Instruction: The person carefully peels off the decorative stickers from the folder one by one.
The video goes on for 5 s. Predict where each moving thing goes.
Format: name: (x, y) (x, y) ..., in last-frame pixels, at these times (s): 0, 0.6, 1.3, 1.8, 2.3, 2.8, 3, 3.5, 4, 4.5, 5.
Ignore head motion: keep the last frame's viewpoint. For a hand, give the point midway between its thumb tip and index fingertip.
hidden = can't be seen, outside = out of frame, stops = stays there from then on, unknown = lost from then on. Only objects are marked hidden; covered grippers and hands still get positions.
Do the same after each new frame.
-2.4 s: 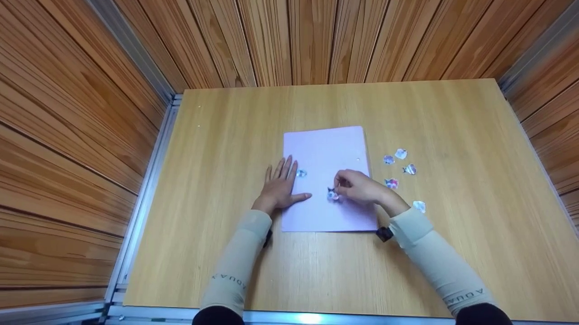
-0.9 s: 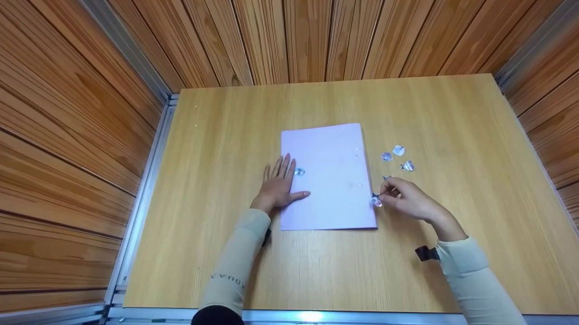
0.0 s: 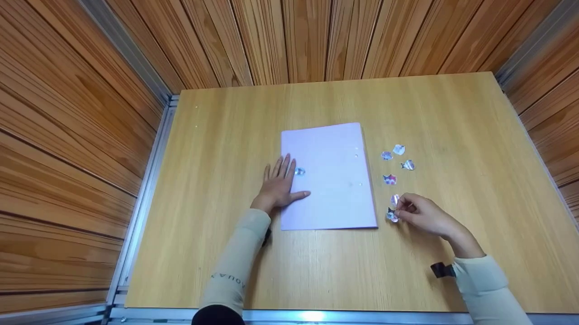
pink and black sticker: (392, 216) (391, 228) (391, 224) (391, 224) hidden hidden hidden hidden hidden hidden hidden
right hand: (400, 213) (397, 225) (395, 207) (358, 177) (331, 168) (318, 170) (313, 171) (305, 171) stops

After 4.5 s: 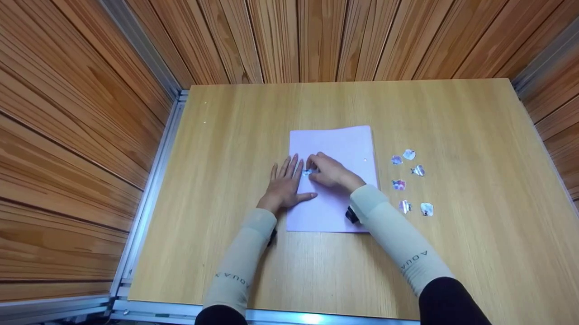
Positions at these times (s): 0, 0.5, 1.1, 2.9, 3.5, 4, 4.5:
light blue sticker: (308, 172) (308, 172) (307, 173) (311, 175) (323, 176) (332, 186) (341, 212)
right hand: (313, 173) (313, 172) (311, 170) (314, 169) (329, 174) (339, 185) (346, 211)

